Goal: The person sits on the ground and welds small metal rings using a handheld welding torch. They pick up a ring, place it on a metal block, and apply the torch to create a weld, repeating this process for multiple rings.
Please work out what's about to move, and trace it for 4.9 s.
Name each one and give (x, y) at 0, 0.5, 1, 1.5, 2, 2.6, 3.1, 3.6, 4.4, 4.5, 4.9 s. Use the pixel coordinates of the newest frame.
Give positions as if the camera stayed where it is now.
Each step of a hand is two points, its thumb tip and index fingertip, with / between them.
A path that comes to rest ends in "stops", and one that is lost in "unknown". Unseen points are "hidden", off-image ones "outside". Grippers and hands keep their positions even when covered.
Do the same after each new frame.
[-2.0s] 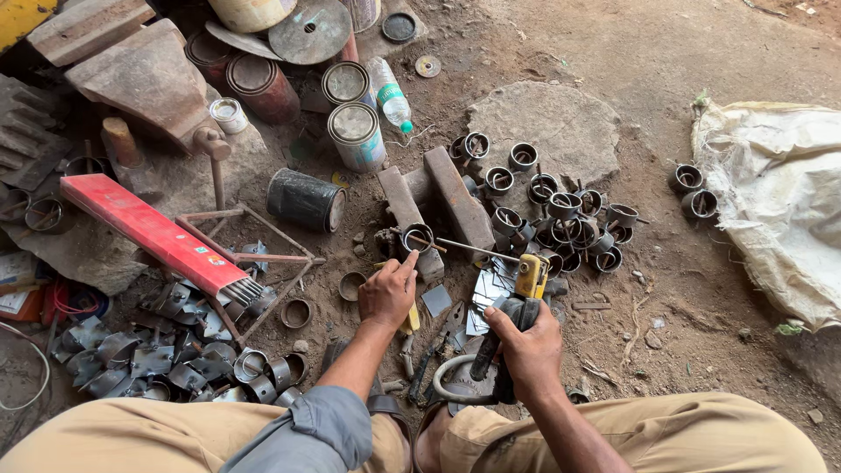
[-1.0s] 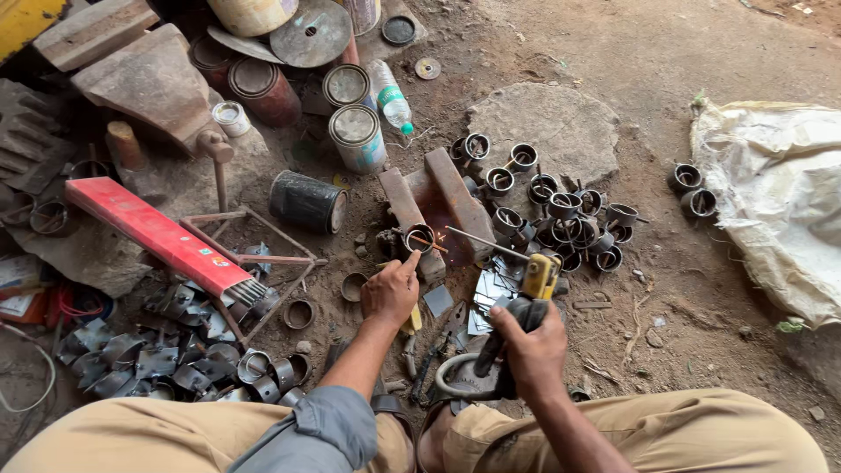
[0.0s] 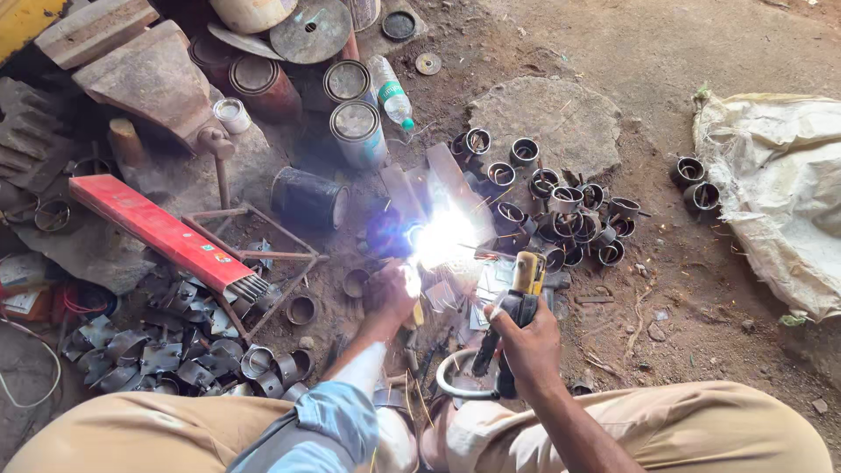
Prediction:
yellow and black welding electrode holder: (520, 302) (490, 293) (486, 293) (475, 278) (491, 286) (470, 286) (522, 294) (555, 293) (644, 303) (642, 308) (591, 303)
metal ring with pin: (419, 236) (391, 230) (391, 230) (391, 230) (391, 230) (375, 235) (404, 239) (416, 241) hidden hidden hidden
left hand: (414, 272)/(417, 256) (384, 262)/(383, 256) (384, 264)/(381, 262) (366, 259)/(364, 258) (368, 258)/(366, 258) (373, 240)/(370, 258) (402, 249)/(404, 261) (416, 246)/(418, 255) (485, 208)/(478, 207) (465, 222)/(454, 218) (322, 368)/(341, 312)
right hand: (493, 310)/(507, 307) (462, 294)/(478, 294) (457, 296)/(473, 299) (444, 278)/(463, 279) (460, 284)/(476, 285) (446, 283)/(460, 283) (497, 289)/(509, 290) (522, 289)/(536, 291) (607, 287)/(624, 294) (608, 289)/(623, 297) (556, 297)/(571, 299)

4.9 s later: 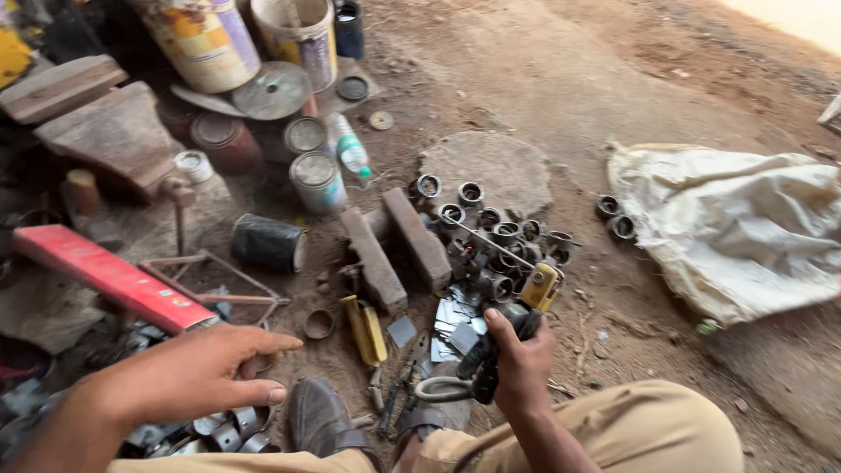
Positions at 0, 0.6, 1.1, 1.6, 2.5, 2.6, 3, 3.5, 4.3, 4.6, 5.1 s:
metal ring with pin: outside outside outside outside outside outside outside (341, 228) (388, 272) stops
left hand: (283, 390)/(300, 339) (283, 382)/(295, 333) (268, 365)/(279, 311) outside (3, 288)/outside outside outside (334, 242)/(332, 240) (386, 279)/(387, 274) (361, 275)/(360, 258) (372, 279)/(375, 269)

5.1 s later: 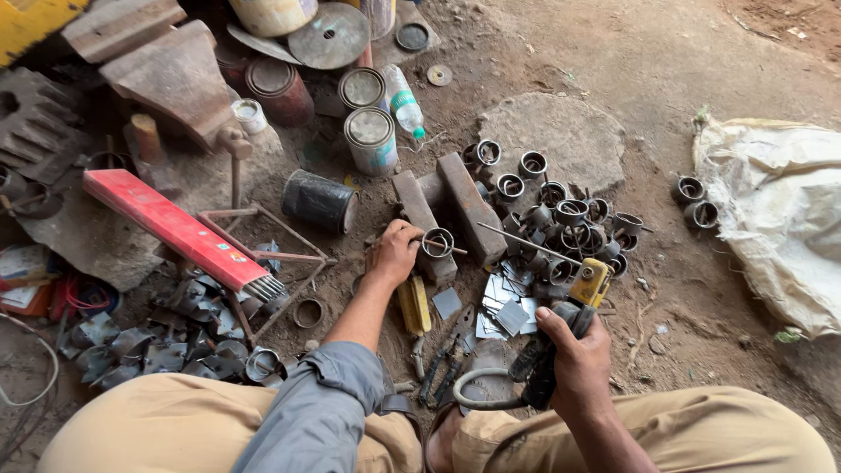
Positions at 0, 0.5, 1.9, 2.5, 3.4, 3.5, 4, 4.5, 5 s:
yellow and black welding electrode holder: (573, 313) (576, 315) (542, 311) (532, 316) (542, 312) (538, 314) (532, 316) (545, 314) (533, 316)
right hand: (545, 313)/(555, 308) (545, 314)/(556, 310) (510, 312)/(527, 313) (504, 318)/(518, 320) (513, 313)/(528, 313) (510, 314)/(523, 313) (505, 318)/(517, 320) (515, 313)/(530, 315) (506, 317)/(518, 316)

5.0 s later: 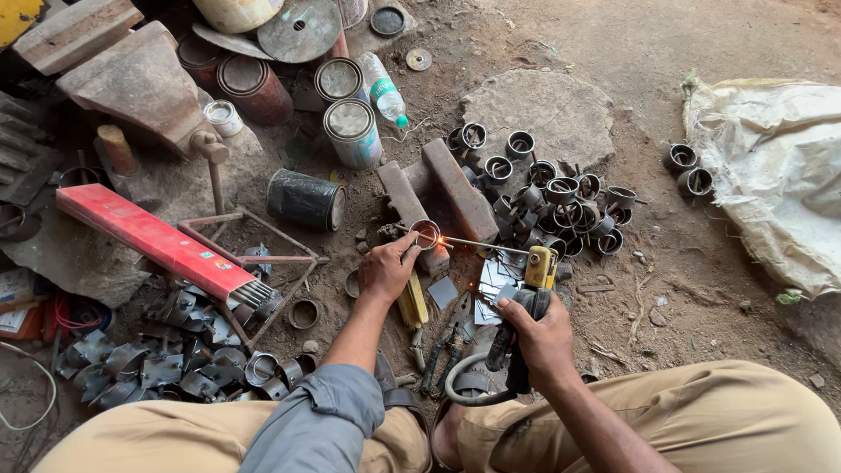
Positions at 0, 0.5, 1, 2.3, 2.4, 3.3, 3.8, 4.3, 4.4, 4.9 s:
left hand: (421, 244)/(419, 228) (419, 245)/(408, 246) (419, 245)/(405, 244) (418, 245)/(398, 255) (418, 245)/(398, 256) (416, 246)/(396, 258) (420, 244)/(397, 255) (412, 246)/(392, 257) stops

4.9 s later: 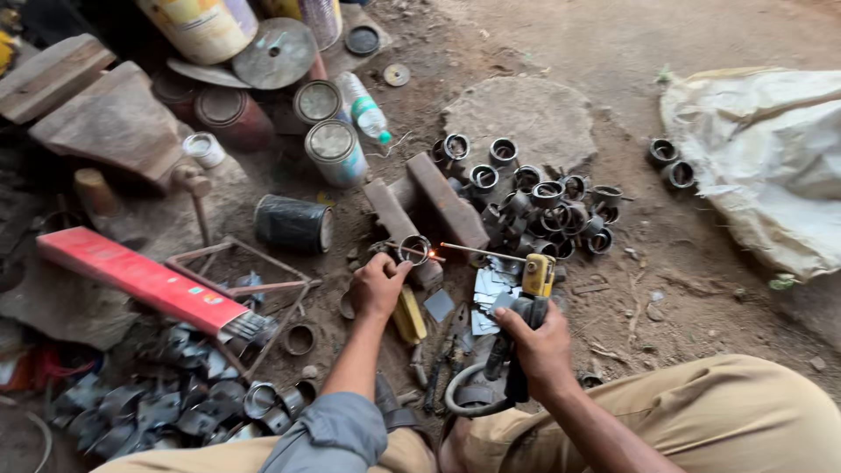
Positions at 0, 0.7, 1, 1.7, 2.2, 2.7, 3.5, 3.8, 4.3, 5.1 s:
metal ring with pin: (415, 250) (415, 250) (415, 249) (410, 252) (400, 259) (391, 266) (410, 252) stops
left hand: (410, 261)/(390, 274) (409, 262)/(391, 275) (412, 257)/(405, 271) (423, 251)/(399, 248) (419, 272)/(398, 222) (409, 271)/(376, 242) (401, 273)/(397, 225) (399, 266)/(389, 267) (409, 260)/(400, 274) (405, 258)/(409, 270)

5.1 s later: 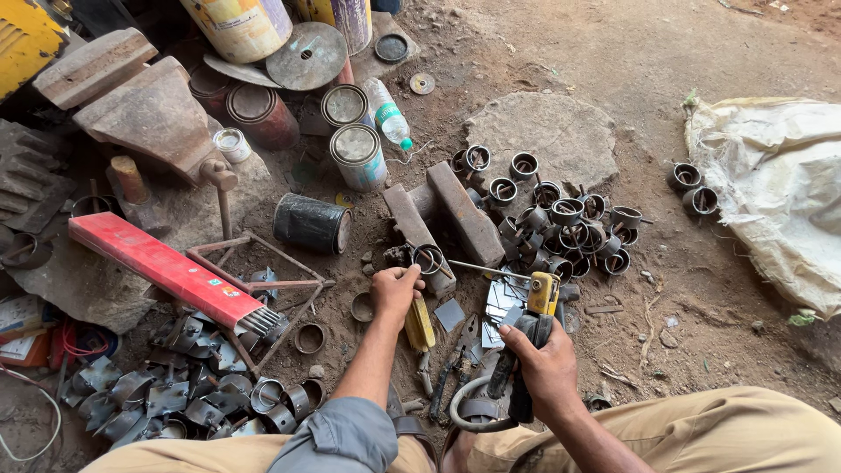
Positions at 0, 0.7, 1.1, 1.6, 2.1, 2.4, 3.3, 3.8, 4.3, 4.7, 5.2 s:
left hand: (418, 266)/(420, 278) (424, 270)/(424, 282) (425, 270)/(418, 287) (426, 269)/(416, 288) (426, 270)/(418, 284) (417, 261)/(414, 279) (376, 241)/(390, 265) (374, 242)/(387, 265) stops
right hand: (504, 329)/(518, 328) (505, 328)/(518, 328) (507, 327)/(523, 327) (505, 329)/(519, 327) (503, 333)/(517, 332) (511, 327)/(529, 327) (499, 333)/(516, 334) (518, 323)/(535, 322) (510, 327)/(523, 325) (505, 331)/(514, 326) (513, 328)/(524, 325)

